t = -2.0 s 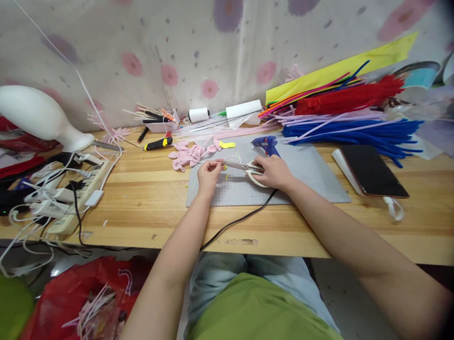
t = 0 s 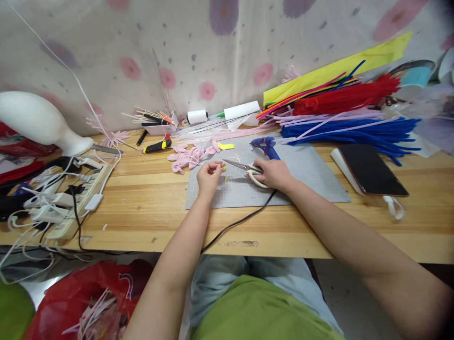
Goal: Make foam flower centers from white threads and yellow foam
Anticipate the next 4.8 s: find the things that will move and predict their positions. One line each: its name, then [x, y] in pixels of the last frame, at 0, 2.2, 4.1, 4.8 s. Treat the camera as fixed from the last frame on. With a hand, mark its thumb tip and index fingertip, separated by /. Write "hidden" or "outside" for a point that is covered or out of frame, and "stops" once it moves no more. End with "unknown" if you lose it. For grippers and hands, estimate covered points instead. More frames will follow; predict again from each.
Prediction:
white-handled scissors: [248, 170] hidden [288, 153] [288, 153]
left hand: [223, 164]/[219, 168] [214, 162]/[217, 168] unknown

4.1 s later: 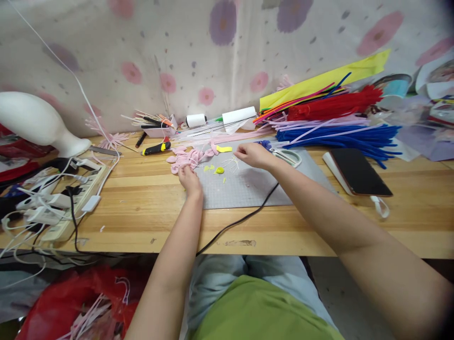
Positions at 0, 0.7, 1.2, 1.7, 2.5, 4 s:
right hand: [235, 154]/[239, 159] [227, 158]/[233, 158] [236, 156]/[238, 159] [265, 156]/[273, 167] [273, 155]/[274, 161] [278, 151]/[278, 163]

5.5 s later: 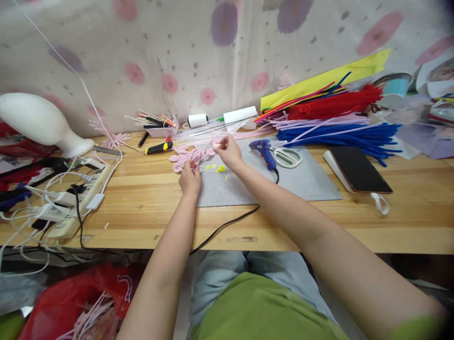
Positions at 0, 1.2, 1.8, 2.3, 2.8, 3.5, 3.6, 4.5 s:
blue hot glue gun: [264, 150] [264, 150] [264, 150] [264, 150] [258, 154] [249, 160] [248, 161] [246, 162]
white thread with yellow tip: [199, 165] [219, 167] [217, 165] [213, 167] [217, 168] stops
left hand: [197, 167]/[195, 162] [214, 163]/[217, 168] [219, 163]/[218, 166] [212, 165]/[213, 168] [218, 168]/[218, 171] stops
right hand: [215, 150]/[221, 144] [219, 165]/[224, 162] [218, 163]/[220, 161] [238, 165]/[241, 163] unknown

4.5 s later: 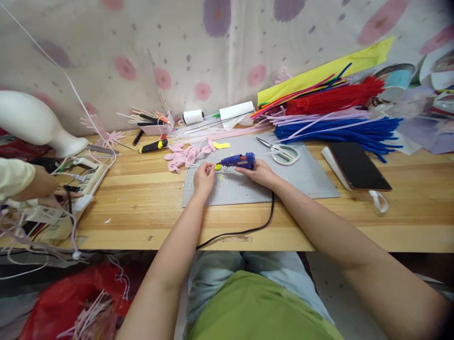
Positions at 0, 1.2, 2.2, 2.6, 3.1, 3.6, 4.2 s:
blue hot glue gun: [241, 161] [243, 160] [259, 146] stops
white thread with yellow tip: [215, 166] [215, 166] [208, 164] [208, 164] [208, 164] [217, 166] [224, 164]
tiny yellow foam strip: [222, 177] [222, 177] [222, 177] [222, 174] [223, 170] [227, 166] [228, 164]
left hand: [214, 167]/[214, 168] [214, 167]/[214, 168] [207, 161]/[207, 163] [207, 161]/[206, 163] [207, 160]/[207, 163] [217, 160]/[218, 166] [219, 162]/[220, 163]
right hand: [235, 169]/[235, 164] [236, 168]/[237, 164] [257, 157]/[267, 153] [226, 174]/[220, 174] [227, 172]/[223, 172] [228, 170]/[226, 169] [227, 165]/[230, 166]

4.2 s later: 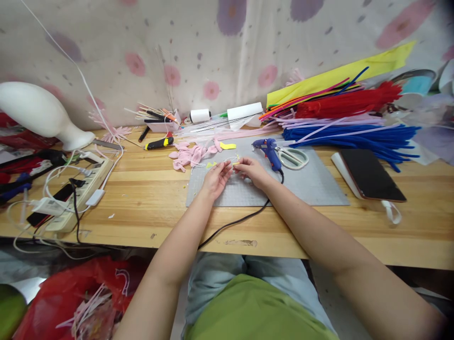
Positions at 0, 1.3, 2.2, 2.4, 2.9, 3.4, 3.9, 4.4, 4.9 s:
left hand: [225, 163]/[226, 163] [231, 165]/[229, 167] [232, 166]/[229, 169] stops

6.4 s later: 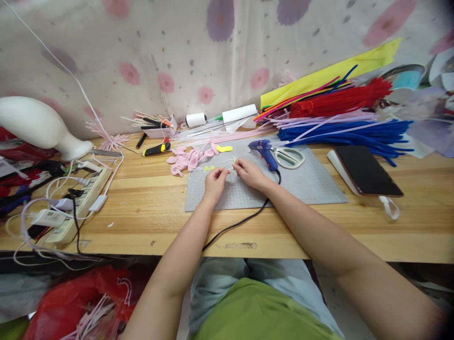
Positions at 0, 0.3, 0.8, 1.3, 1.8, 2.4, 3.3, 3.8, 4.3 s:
right hand: [233, 165]/[236, 171] [233, 163]/[239, 174] [233, 162]/[240, 173] [234, 160]/[240, 172] [235, 156]/[239, 164] [233, 153]/[239, 168] [233, 161]/[239, 169] stops

